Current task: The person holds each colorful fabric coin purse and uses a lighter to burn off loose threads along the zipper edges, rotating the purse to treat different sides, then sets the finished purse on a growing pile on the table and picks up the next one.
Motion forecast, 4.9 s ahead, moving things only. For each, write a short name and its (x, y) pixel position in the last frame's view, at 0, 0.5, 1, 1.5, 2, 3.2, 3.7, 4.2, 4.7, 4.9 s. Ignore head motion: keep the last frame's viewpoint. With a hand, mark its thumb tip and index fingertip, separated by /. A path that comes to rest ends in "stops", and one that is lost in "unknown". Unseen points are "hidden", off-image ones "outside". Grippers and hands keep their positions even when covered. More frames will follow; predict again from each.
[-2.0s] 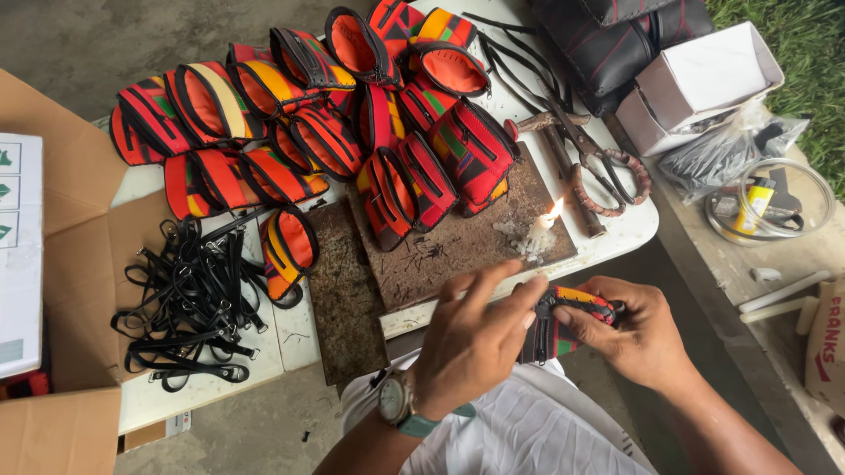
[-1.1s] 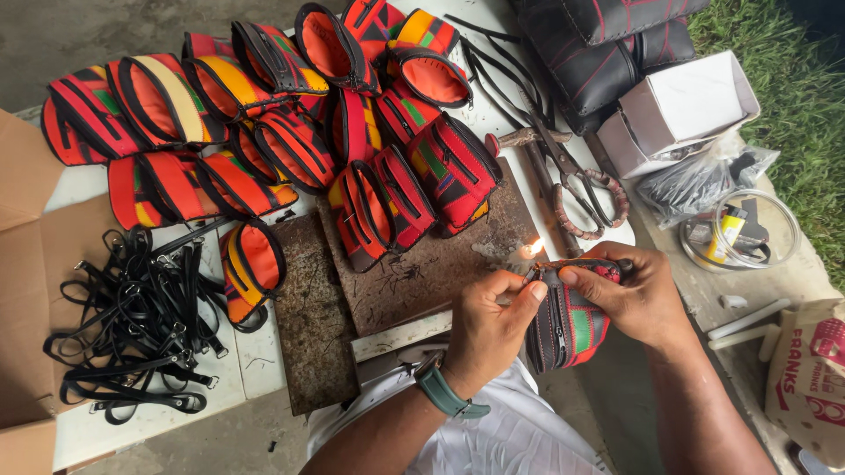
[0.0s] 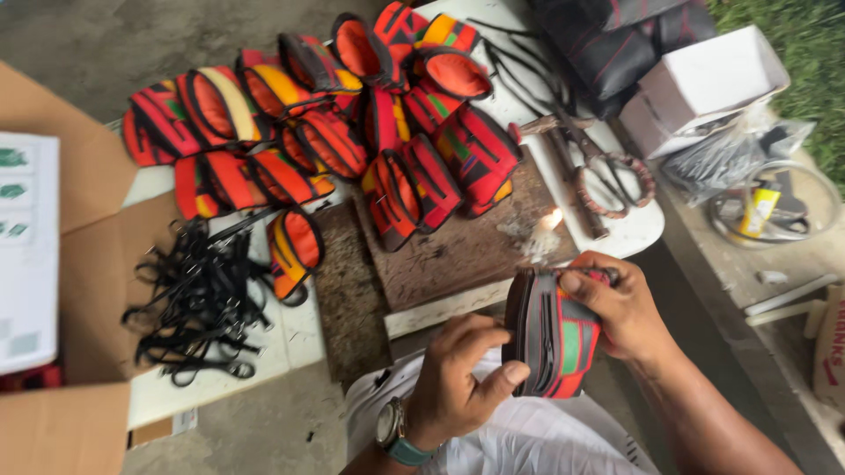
red patchwork coin purse with dark zipper band: (551, 332) (503, 334) (458, 291) (478, 308) (482, 308) (416, 286) (417, 280) (480, 324) (518, 316) (492, 304)
short dark metal rod tool: (611, 276) hidden hidden hidden hidden hidden (447, 250) (544, 324) (589, 289) (564, 301)
left hand: (515, 363)/(502, 335) (480, 374)/(477, 347) (441, 302)/(439, 299) (469, 402)/(473, 338) (453, 325)/(459, 294) (404, 270)/(399, 267) (410, 258)/(388, 260) (456, 313)/(461, 301) (503, 354)/(514, 350) (494, 339)/(502, 340)
right hand: (569, 278)/(567, 283) (520, 267)/(488, 282) (521, 291)/(499, 280) (496, 318)/(480, 288) (492, 320)/(481, 293) (421, 275)/(427, 261) (419, 264)/(426, 254) (497, 320)/(525, 313) (580, 317)/(539, 272) (528, 334)/(511, 296)

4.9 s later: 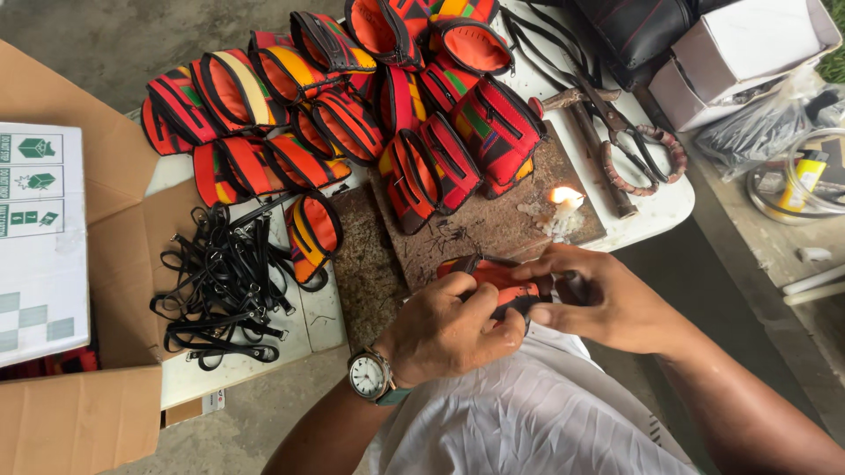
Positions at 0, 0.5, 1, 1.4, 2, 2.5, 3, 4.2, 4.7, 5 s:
red patchwork coin purse with dark zipper band: (499, 286) (522, 310) (586, 252) (600, 260) (547, 268) (574, 299) (571, 258) (575, 242) stops
short dark metal rod tool: (573, 284) (570, 278) (715, 253) (704, 238) (631, 265) (625, 257) (668, 230) (688, 213) stops
left hand: (500, 322)/(508, 322) (515, 294)/(522, 290) (567, 242)/(569, 239) (582, 255)/(588, 255) (564, 300)/(561, 297) (570, 279)/(569, 268) (562, 235)/(564, 230) (562, 227)/(561, 223) stops
right hand: (536, 317)/(519, 278) (534, 286)/(535, 288) (754, 197)/(693, 232) (659, 234)/(646, 226) (580, 279)/(574, 276) (586, 263)/(581, 272) (628, 205)/(617, 218) (688, 220)/(693, 196) stops

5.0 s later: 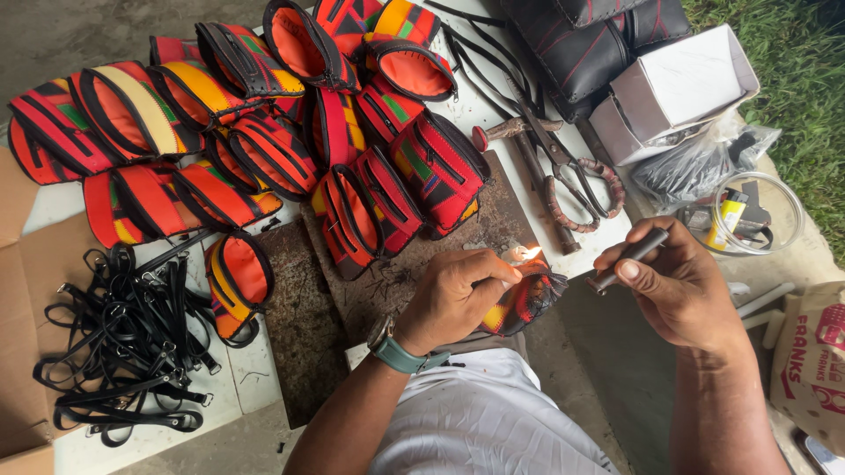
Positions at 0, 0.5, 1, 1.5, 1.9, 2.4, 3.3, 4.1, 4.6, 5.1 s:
red patchwork coin purse with dark zipper band: (524, 300) (525, 330) (502, 325) (523, 354) (529, 315) (533, 294) (538, 294) (539, 294) (503, 317) (443, 350)
short dark metal rod tool: (630, 259) (609, 290) (631, 302) (557, 325) (667, 310) (659, 309) (658, 311) (656, 311) (631, 303) (533, 351)
left hand: (510, 278)/(510, 275) (515, 372)/(528, 358) (505, 368)/(510, 358) (507, 351)/(522, 349) (506, 306)/(517, 305) (510, 284)/(518, 283) (520, 281)/(527, 280) (519, 280)/(525, 277) (509, 365)/(517, 356) (463, 386)/(465, 375)
right hand: (627, 266)/(631, 237) (600, 316)/(602, 266) (597, 303)/(594, 275) (533, 337)/(540, 318) (644, 301)/(622, 302) (673, 289)/(632, 295) (670, 288)/(633, 295) (666, 288)/(631, 298) (627, 306)/(622, 294) (485, 368)/(499, 351)

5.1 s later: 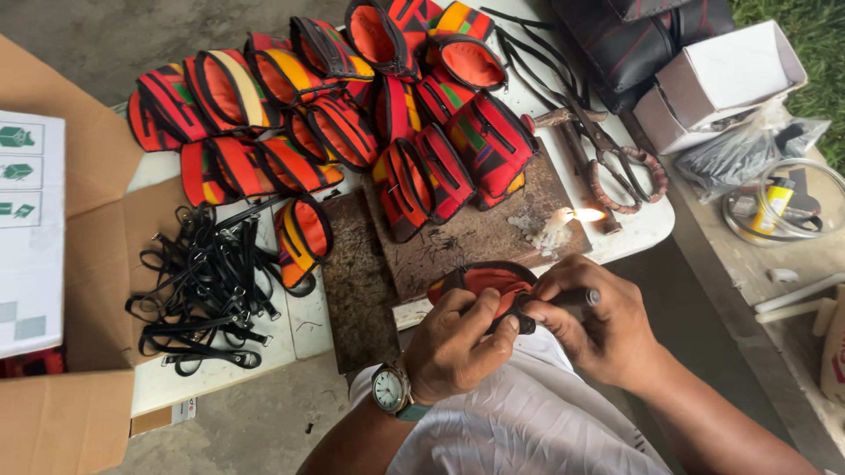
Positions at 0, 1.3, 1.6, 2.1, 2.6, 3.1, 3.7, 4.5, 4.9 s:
red patchwork coin purse with dark zipper band: (491, 292) (461, 321) (454, 365) (364, 263) (197, 142) (221, 151) stops
patchwork coin purse with yellow zipper band: (302, 239) (302, 239) (302, 239) (302, 239) (302, 239) (298, 232) (382, 318) (387, 294) (387, 289)
short dark metal rod tool: (576, 298) (501, 311) (480, 310) (465, 259) (491, 270) (480, 283) (396, 271) (408, 253) (411, 243)
left hand: (506, 336)/(509, 322) (447, 338)/(459, 312) (429, 361)/(450, 337) (314, 278)/(312, 251) (216, 92)/(185, 83) (302, 251)/(309, 248) (369, 315)/(372, 308) (391, 399)/(385, 378) (319, 387)/(314, 387)
right hand: (529, 312)/(543, 298) (486, 330)/(486, 307) (458, 334)/(475, 334) (445, 255)/(425, 262) (476, 269)/(458, 278) (448, 304)/(441, 290) (342, 313)/(361, 293) (378, 282)/(387, 278) (376, 263)/(390, 260)

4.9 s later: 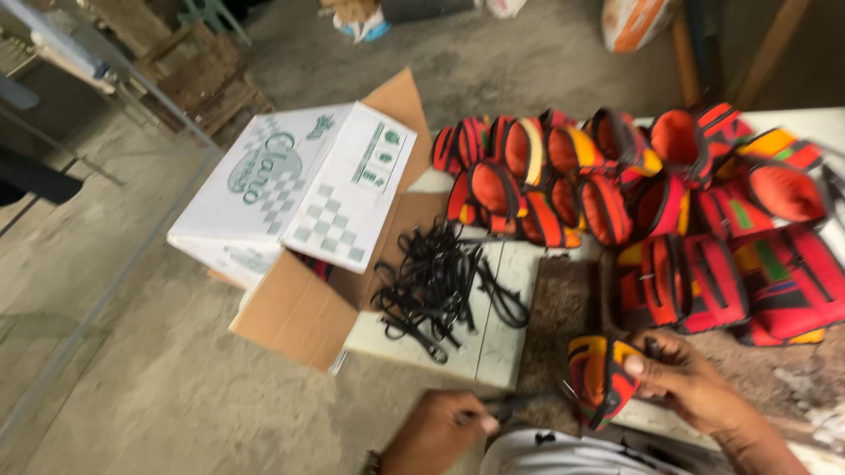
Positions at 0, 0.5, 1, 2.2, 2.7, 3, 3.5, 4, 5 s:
patchwork coin purse with yellow zipper band: (601, 376) (575, 374) (573, 377) (708, 440) (715, 405) (748, 406) outside outside outside
short dark metal rod tool: (652, 347) (620, 339) hidden (801, 466) outside outside outside outside outside
left hand: (492, 426)/(484, 422) (576, 354)/(573, 349) (563, 351)/(550, 345) (681, 417)/(672, 392) (637, 351)/(674, 346) (640, 343)/(690, 337) (745, 464)/(771, 461) outside outside
right hand: (608, 347)/(618, 352) (561, 339)/(576, 337) (567, 348)/(572, 334) (725, 442)/(749, 432) (723, 363)/(695, 363) (725, 360)/(695, 357) outside outside outside

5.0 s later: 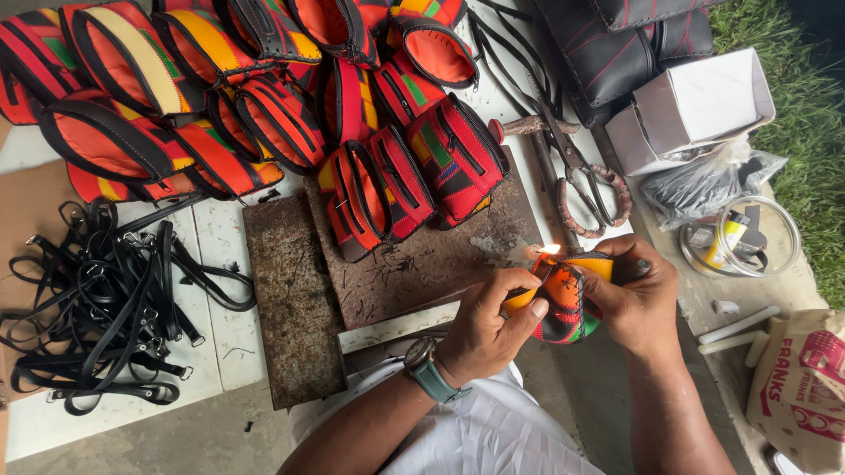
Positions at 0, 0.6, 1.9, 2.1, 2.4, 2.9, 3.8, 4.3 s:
patchwork coin purse with yellow zipper band: (562, 298) (562, 306) (486, 393) (486, 380) (480, 355) (504, 376) (568, 354) (581, 336)
short dark metal rod tool: (635, 269) (638, 280) (534, 341) (527, 324) (561, 337) (564, 342) (603, 289) (608, 270)
left hand: (544, 306)/(534, 283) (542, 314)/(532, 289) (441, 423)/(469, 394) (446, 411)/(478, 373) (470, 362)/(462, 290) (485, 360)/(475, 301) (537, 311)/(524, 299) (546, 296)/(529, 290)
right hand: (581, 271)/(594, 259) (581, 280)/(594, 268) (494, 358)/(492, 354) (485, 335)/(484, 338) (553, 362)/(505, 293) (511, 354)/(514, 316) (568, 278)/(555, 290) (574, 258)/(552, 273)

